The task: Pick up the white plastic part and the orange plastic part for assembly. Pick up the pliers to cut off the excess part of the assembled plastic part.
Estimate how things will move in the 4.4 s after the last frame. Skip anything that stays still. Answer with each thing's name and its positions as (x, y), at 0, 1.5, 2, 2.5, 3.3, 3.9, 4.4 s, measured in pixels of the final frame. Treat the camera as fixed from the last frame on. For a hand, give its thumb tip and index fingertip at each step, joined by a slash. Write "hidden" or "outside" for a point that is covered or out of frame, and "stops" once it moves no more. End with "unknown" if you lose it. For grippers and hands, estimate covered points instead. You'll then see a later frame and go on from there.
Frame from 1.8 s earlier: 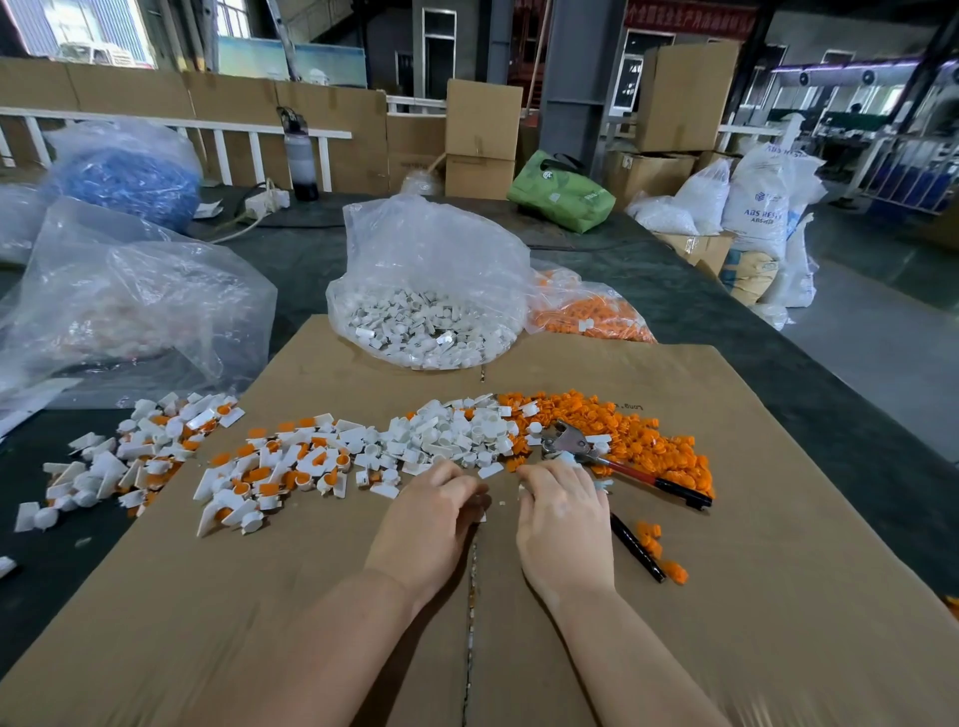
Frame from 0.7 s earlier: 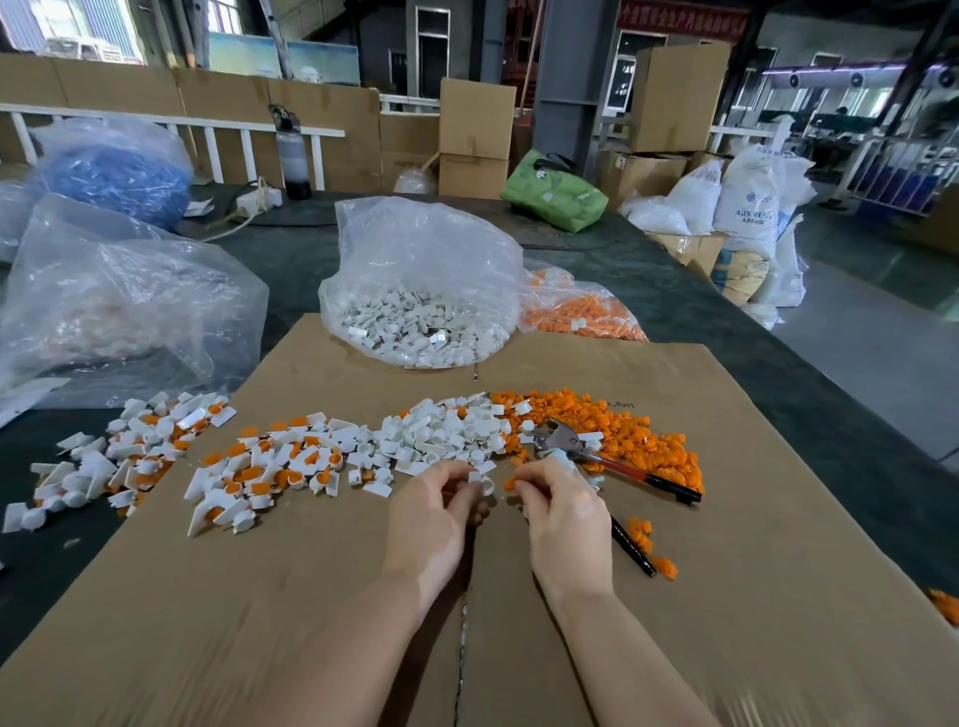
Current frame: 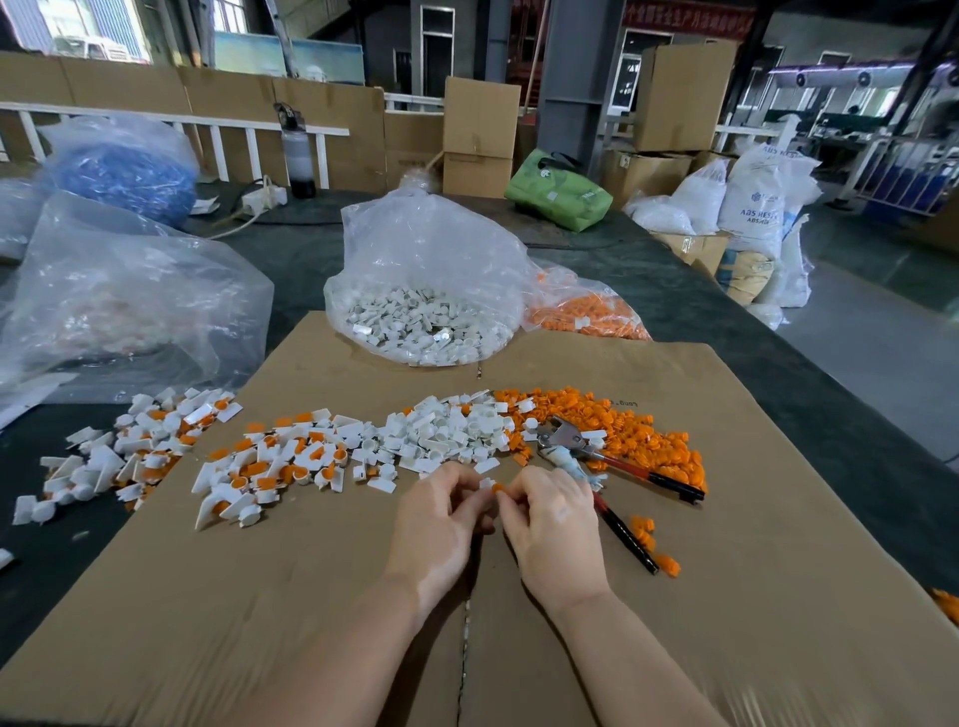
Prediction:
pliers with red and black handles: (590, 462) (590, 462) (584, 456) (571, 443) (515, 486) (522, 483) (569, 465)
small white plastic part: (485, 483) (479, 477) (484, 469) (475, 460) (454, 436) (461, 440) (463, 457)
small orange plastic part: (498, 489) (491, 486) (492, 478) (483, 464) hidden hidden (470, 465)
left hand: (486, 485)/(490, 493) (485, 475)/(481, 472) (488, 469)/(487, 472) (478, 459)/(481, 463) (450, 436)/(453, 443) (459, 442)/(464, 450) (457, 455)/(463, 448)
right hand: (500, 496)/(513, 511) (489, 496)/(492, 465) (589, 479)/(616, 458) (571, 457)/(595, 455) (503, 516)/(506, 514) (518, 505)/(532, 505) (545, 479)/(585, 463)

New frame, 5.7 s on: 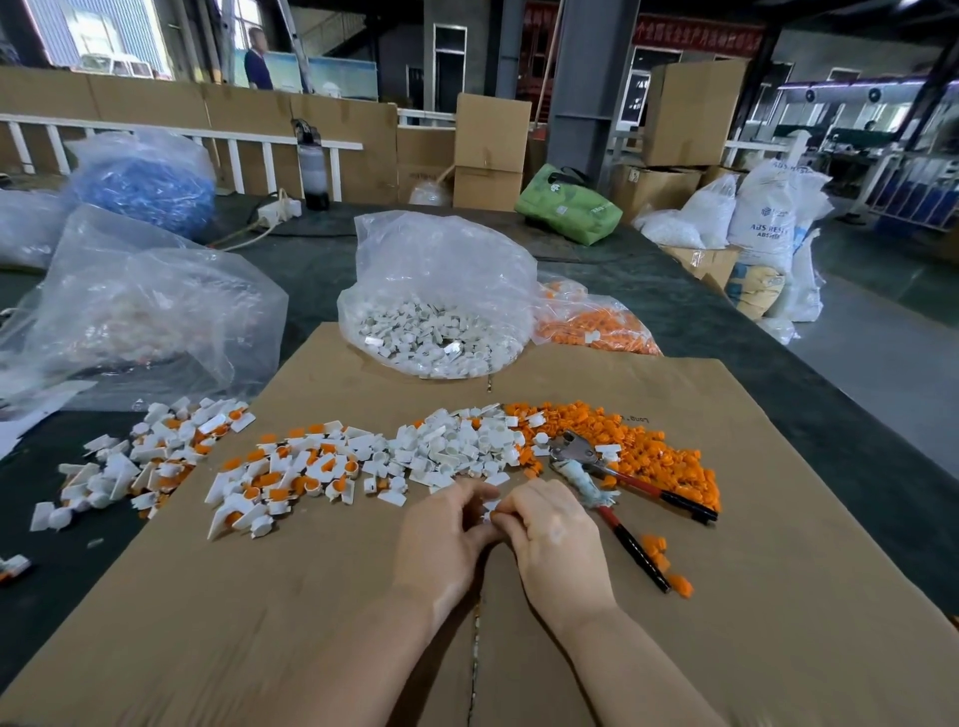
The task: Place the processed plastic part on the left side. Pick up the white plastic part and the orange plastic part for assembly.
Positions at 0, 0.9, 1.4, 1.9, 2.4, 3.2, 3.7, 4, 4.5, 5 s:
small white plastic part: (490, 507) (490, 498) (492, 513) (489, 508) (489, 509) (487, 513) (489, 500) (484, 500) (351, 458) hidden
small orange plastic part: hidden (490, 509) hidden hidden hidden hidden (490, 510) (489, 509) (352, 467) hidden
left hand: (505, 514)/(501, 483) (501, 515)/(500, 478) (499, 530)/(510, 501) (501, 523)/(505, 495) (497, 525)/(504, 494) (511, 525)/(509, 497) (499, 515)/(496, 478) (498, 510)/(496, 477) (344, 474)/(355, 447) (466, 462)/(450, 409)
right hand: (501, 522)/(507, 525) (512, 508)/(503, 503) (507, 528)/(516, 532) (502, 526)/(506, 526) (500, 524)/(502, 524) (510, 518)/(501, 525) (513, 508)/(500, 501) (511, 511)/(498, 507) (547, 502)/(529, 486) (551, 494)/(542, 435)

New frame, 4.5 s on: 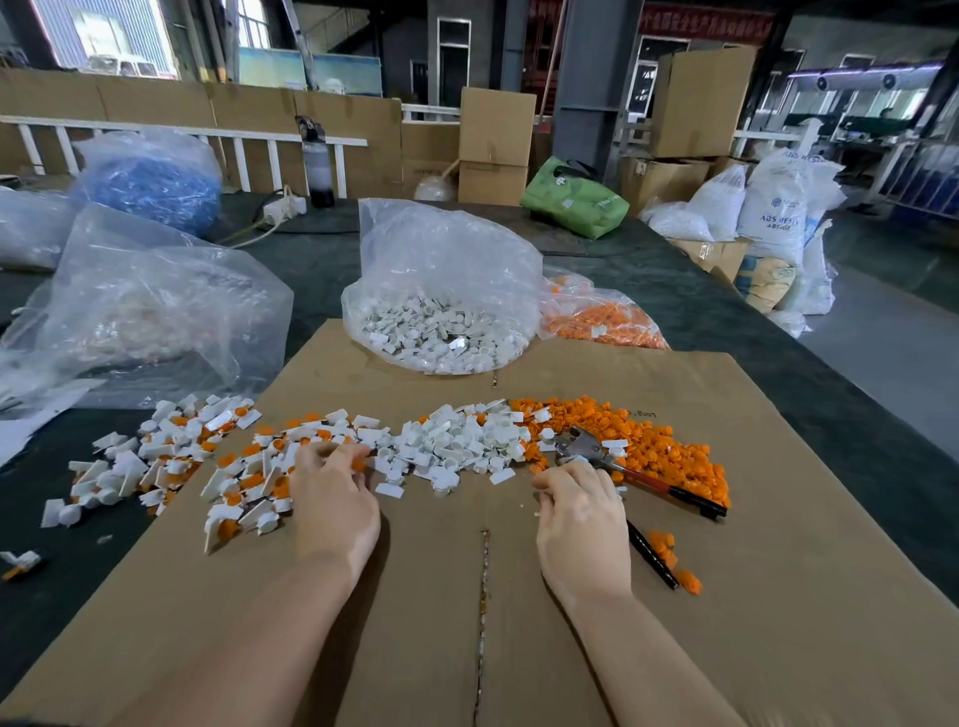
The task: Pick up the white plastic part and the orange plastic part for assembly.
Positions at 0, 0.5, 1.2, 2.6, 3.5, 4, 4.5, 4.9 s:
small white plastic part: hidden hidden (490, 473) (507, 492) stops
small orange plastic part: hidden hidden (547, 490) (535, 483) (518, 498) stops
left hand: (350, 469)/(361, 443) (471, 457)/(455, 405) (497, 486)/(497, 442) (506, 484)/(515, 476) (500, 501)/(509, 487) (496, 495)/(512, 473) (506, 492)/(509, 475) (509, 497)/(510, 476)
right hand: (553, 498)/(535, 482) (557, 489)/(548, 430) (547, 486)/(553, 475) (542, 487)/(536, 482) (517, 505)/(530, 522) (519, 502)/(503, 472) stops

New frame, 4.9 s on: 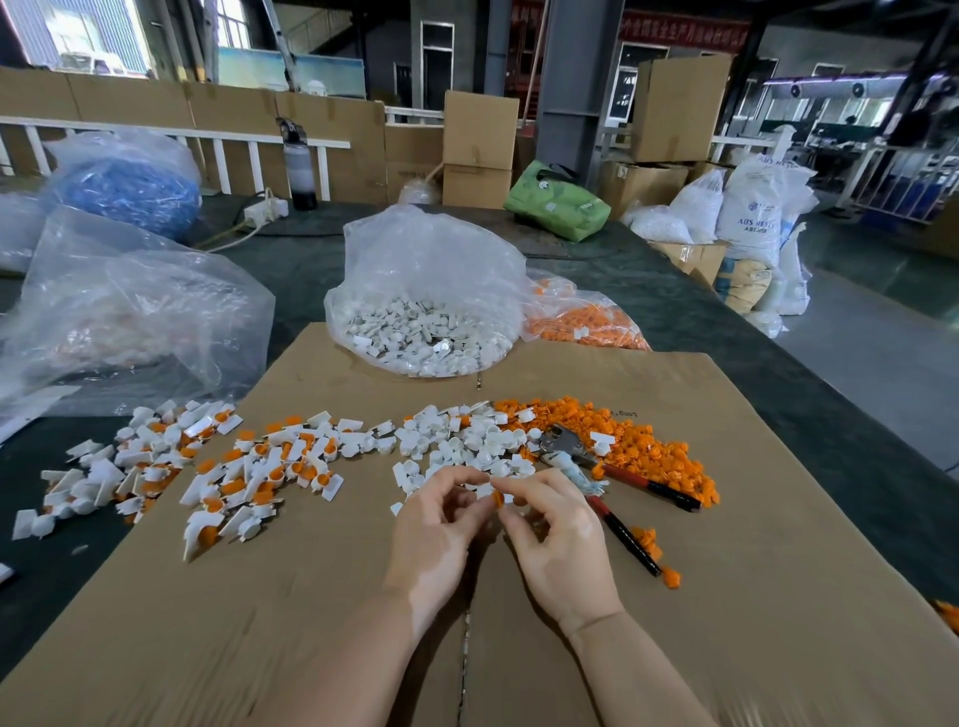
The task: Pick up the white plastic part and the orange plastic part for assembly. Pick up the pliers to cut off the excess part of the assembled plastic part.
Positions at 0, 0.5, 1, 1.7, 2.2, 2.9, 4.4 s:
pliers with red and black handles: (593, 471) (593, 471) (593, 471) (593, 471) (593, 471) (593, 471) (545, 463)
small white plastic part: (485, 492) (485, 490) (485, 489) (484, 489) (485, 491) (486, 492) (473, 440)
small orange plastic part: (496, 498) (497, 497) (496, 498) (496, 499) (497, 499) (497, 499) (483, 442)
left hand: (492, 498)/(493, 478) (493, 498)/(492, 477) (492, 497)/(491, 478) (491, 496)/(490, 477) (491, 496)/(492, 479) (491, 495)/(492, 479) (483, 443)/(473, 431)
right hand: (505, 506)/(486, 477) (503, 504)/(490, 483) (496, 508)/(489, 484) (497, 505)/(488, 476) (496, 506)/(489, 484) (494, 505)/(497, 480) (543, 452)/(558, 490)

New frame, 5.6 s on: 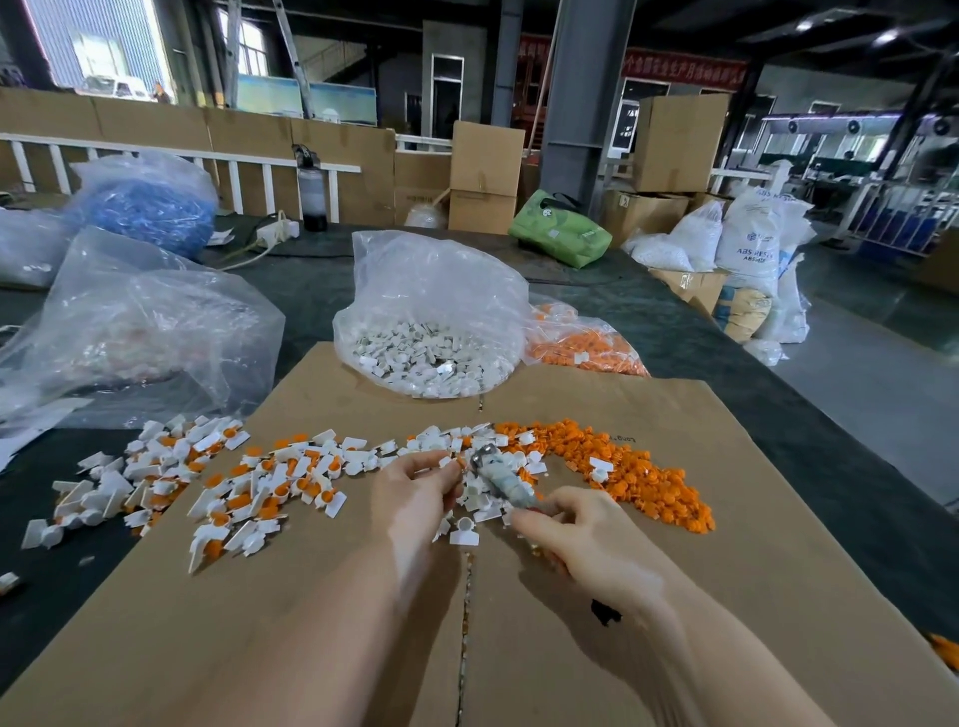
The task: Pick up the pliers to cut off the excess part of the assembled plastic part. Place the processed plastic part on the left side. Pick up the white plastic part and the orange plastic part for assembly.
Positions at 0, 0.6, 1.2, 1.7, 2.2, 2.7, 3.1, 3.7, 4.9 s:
pliers with red and black handles: (527, 507) (567, 483) (588, 497) stops
small white plastic part: (451, 462) (477, 501) (490, 522) (495, 530) (491, 518) (453, 502) (359, 475) (351, 484) (351, 484)
small orange plastic part: (458, 465) hidden hidden hidden (493, 528) (457, 497) hidden hidden (360, 488)
small white plastic part: hidden hidden hidden hidden hidden hidden hidden (445, 508) (492, 521)
left hand: (455, 466)/(448, 456) (481, 499)/(497, 494) (499, 522)/(502, 482) (503, 527)/(506, 495) (497, 529)/(496, 496) (467, 502)/(473, 488) (364, 488)/(367, 462) (450, 498)/(448, 479) (502, 531)/(506, 523)
right hand: (507, 502)/(527, 528) (557, 511)/(576, 478) (506, 523)/(500, 519) (507, 539)/(516, 545) (505, 527)/(500, 521) (550, 521)/(548, 515) (549, 561)/(547, 536) (551, 532)/(537, 517) (538, 519)/(532, 524)

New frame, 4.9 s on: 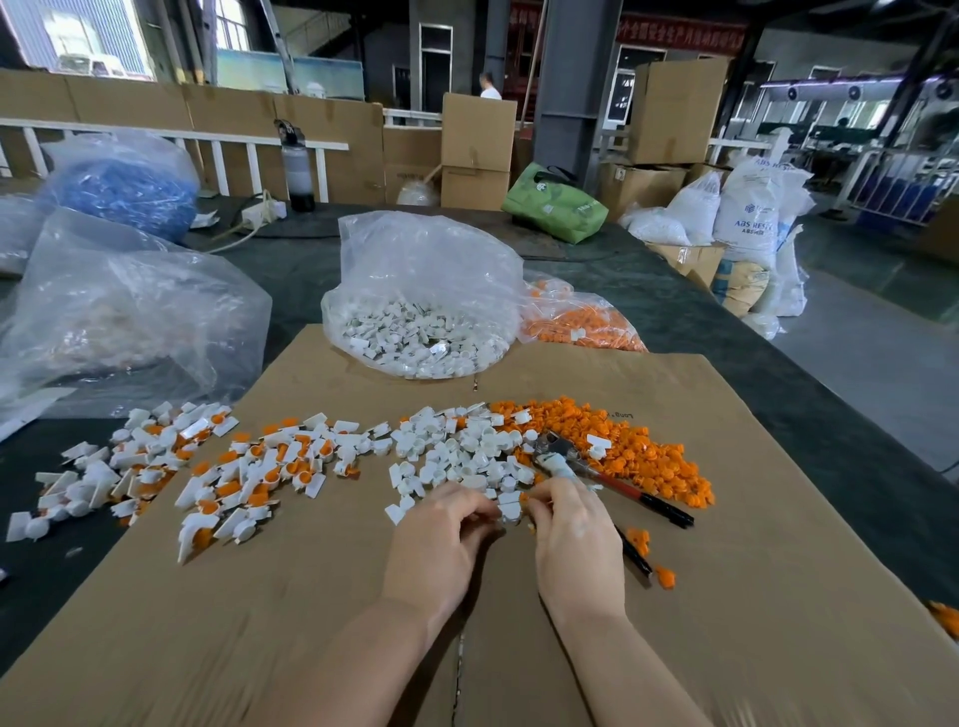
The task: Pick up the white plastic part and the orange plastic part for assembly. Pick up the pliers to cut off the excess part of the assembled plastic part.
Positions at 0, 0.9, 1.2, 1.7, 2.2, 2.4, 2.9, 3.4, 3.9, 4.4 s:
pliers with red and black handles: (586, 472) (586, 472) (586, 472) (586, 472) (586, 472) (586, 472) (586, 472) (579, 474) (577, 471) (513, 503)
small white plastic part: (489, 501) (485, 496) (490, 506) (485, 505) (484, 502) (484, 501) (482, 498) (480, 493) (473, 479) (448, 450)
small orange plastic part: (524, 501) (499, 505) (502, 513) (488, 502) (492, 506) (493, 507) (494, 507) (493, 502) (483, 482) (456, 451)
left hand: (499, 511)/(503, 503) (484, 495)/(489, 500) (491, 503)/(494, 518) (475, 492)/(484, 502) (478, 498)/(489, 499) (477, 498)/(488, 499) (490, 497)/(487, 501) (490, 494)/(484, 499) (481, 477)/(478, 486) (450, 452)/(455, 460)
right hand: (535, 498)/(530, 503) (503, 509)/(516, 525) (507, 521)/(524, 535) (490, 517)/(501, 508) (493, 516)/(487, 487) (493, 516)/(488, 492) (494, 517)/(489, 492) (579, 489)/(624, 467) (569, 481)/(601, 488) (500, 507)/(506, 535)

